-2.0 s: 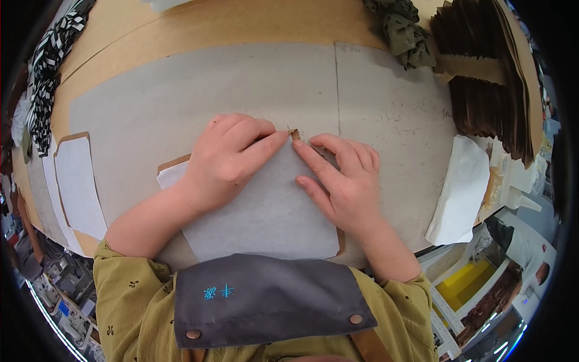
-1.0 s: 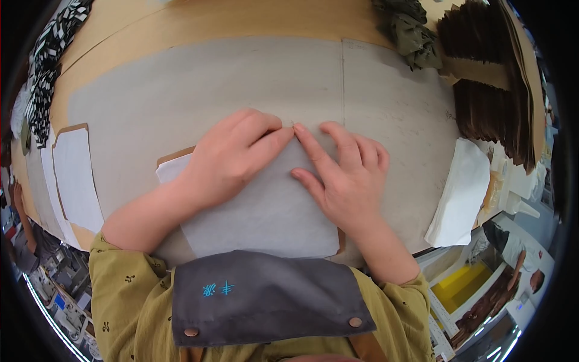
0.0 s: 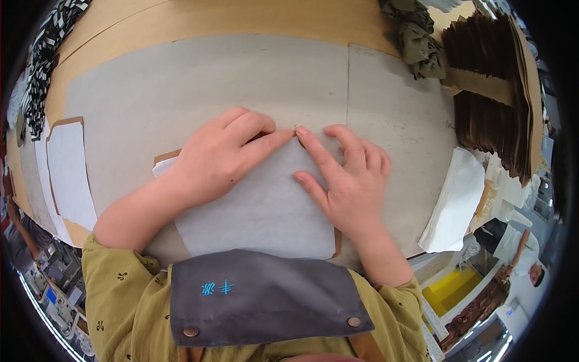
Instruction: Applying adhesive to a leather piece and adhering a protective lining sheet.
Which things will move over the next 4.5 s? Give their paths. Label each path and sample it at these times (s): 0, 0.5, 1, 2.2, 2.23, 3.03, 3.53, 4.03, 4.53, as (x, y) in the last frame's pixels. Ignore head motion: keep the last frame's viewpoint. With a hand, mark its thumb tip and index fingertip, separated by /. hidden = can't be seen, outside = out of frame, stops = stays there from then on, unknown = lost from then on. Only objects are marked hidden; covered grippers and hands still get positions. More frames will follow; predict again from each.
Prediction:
left hand: (256, 153)/(286, 132) (255, 146)/(285, 128) (272, 163)/(289, 134) (301, 254)/(333, 200) (303, 258)/(335, 204) (296, 300)/(334, 262) (263, 124)/(260, 101) (274, 122)/(272, 117) (276, 134)/(283, 125)
right hand: (300, 174)/(304, 136) (306, 173)/(329, 129) (309, 172)/(310, 138) (333, 145)/(315, 133) (332, 145)/(315, 133) (331, 130)/(310, 122) (329, 141)/(320, 131) (332, 139)/(330, 124) (314, 127)/(312, 121)

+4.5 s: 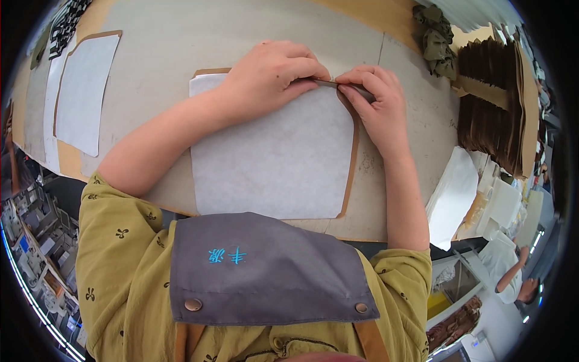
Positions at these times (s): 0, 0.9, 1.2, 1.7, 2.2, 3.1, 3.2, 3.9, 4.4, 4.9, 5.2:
white lining sheet: (273, 150) (277, 149) (275, 145) (271, 143) (271, 145) (278, 145) (278, 144) (279, 145) (266, 149) (262, 139) (262, 140)
brown leather piece: (277, 148) (281, 146) (279, 141) (274, 140) (275, 141) (282, 141) (282, 140) (283, 141) (269, 145) (265, 135) (264, 135)
left hand: (311, 84)/(320, 78) (296, 100)/(326, 87) (296, 97)/(326, 84) (282, 89)/(303, 76) (271, 100)/(300, 84) (274, 98)/(315, 89) (274, 97)/(313, 87) (274, 97)/(313, 88) (280, 101)/(317, 91) (212, 97)/(209, 77) (205, 95)/(202, 81)
right hand: (344, 88)/(343, 82) (357, 116)/(356, 95) (347, 120)/(337, 94) (353, 123)/(340, 94) (347, 121)/(339, 95) (322, 130)/(331, 95) (319, 130)/(332, 94) (319, 127)/(335, 96) (324, 125)/(337, 94) (333, 117)/(344, 89) (337, 114)/(346, 87)

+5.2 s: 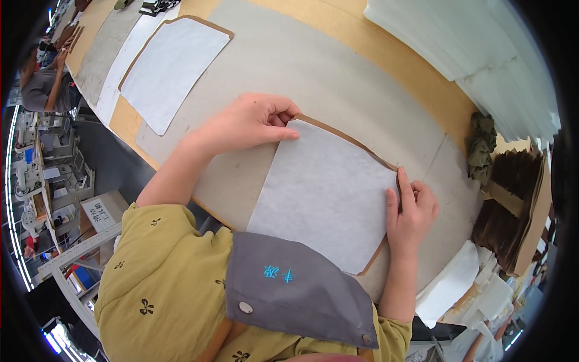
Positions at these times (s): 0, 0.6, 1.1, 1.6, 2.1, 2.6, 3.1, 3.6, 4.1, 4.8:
white lining sheet: (324, 192) (320, 192) (319, 195) (317, 194) (310, 195) (317, 195) (319, 198) (331, 194) (328, 197) (335, 199)
brown leather piece: (327, 189) (324, 189) (324, 193) (321, 193) (315, 194) (321, 194) (323, 197) (334, 193) (333, 197) (339, 199)
left hand: (294, 135)/(293, 121) (294, 133)/(297, 118) (294, 132)/(303, 108) (296, 125)/(306, 122) (294, 129)/(306, 128) (301, 132)/(305, 128) (314, 124)/(332, 113) (311, 115)/(318, 113) (392, 160)/(386, 152) (406, 163)/(397, 162)
right hand: (387, 191)/(402, 171) (383, 174)/(391, 157) (330, 135)/(330, 132) (331, 138)/(330, 133) (341, 150)/(332, 136) (343, 147)/(335, 131) (359, 136)/(363, 137) (407, 168)/(409, 162) (386, 186)/(391, 172) (410, 180)/(403, 177)

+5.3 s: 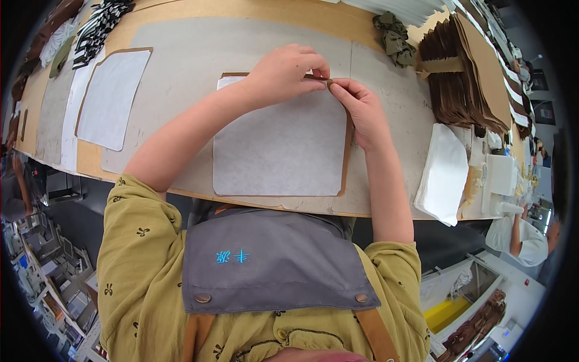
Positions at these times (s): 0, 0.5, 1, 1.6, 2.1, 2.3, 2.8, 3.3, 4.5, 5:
white lining sheet: (281, 138) (281, 139) (280, 139) (280, 140) (280, 141) (280, 141) (279, 142) (277, 146) (279, 160) (274, 168)
brown leather piece: (285, 136) (284, 135) (284, 134) (284, 136) (284, 136) (284, 135) (283, 137) (282, 139) (296, 143) (311, 135)
left hand: (319, 85)/(320, 76) (321, 82)/(318, 75) (318, 86)/(317, 82) (322, 86)/(319, 81) (317, 91)/(315, 86) (318, 90)/(317, 81) (318, 84)/(320, 84) (304, 100)/(314, 100) (318, 137)/(315, 133) (276, 145)/(279, 142)
right hand: (332, 85)/(327, 83) (334, 85)/(328, 84) (332, 84)/(327, 85) (333, 83)/(328, 86) (332, 85)/(328, 88) (332, 85)/(327, 88) (331, 86)/(326, 88) (328, 89)/(326, 92) (338, 108)/(338, 113) (366, 113)/(361, 107)

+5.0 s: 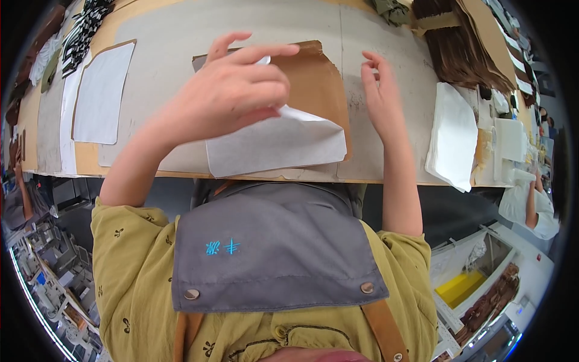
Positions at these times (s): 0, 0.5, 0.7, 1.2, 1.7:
white lining sheet: (267, 134) (270, 120) (271, 129) (221, 100) (252, 123)
brown leather piece: (303, 95) (284, 109) (285, 110) (293, 88) (299, 105)
left hand: (268, 110)/(269, 105) (313, 127)/(326, 118) (317, 119)/(324, 122) (175, 119)/(179, 118) (258, 87)/(286, 66)
right hand: (363, 72)/(357, 67) (356, 139)/(343, 130) (353, 136)/(345, 129) (356, 134)/(346, 128) (341, 125)/(337, 112)

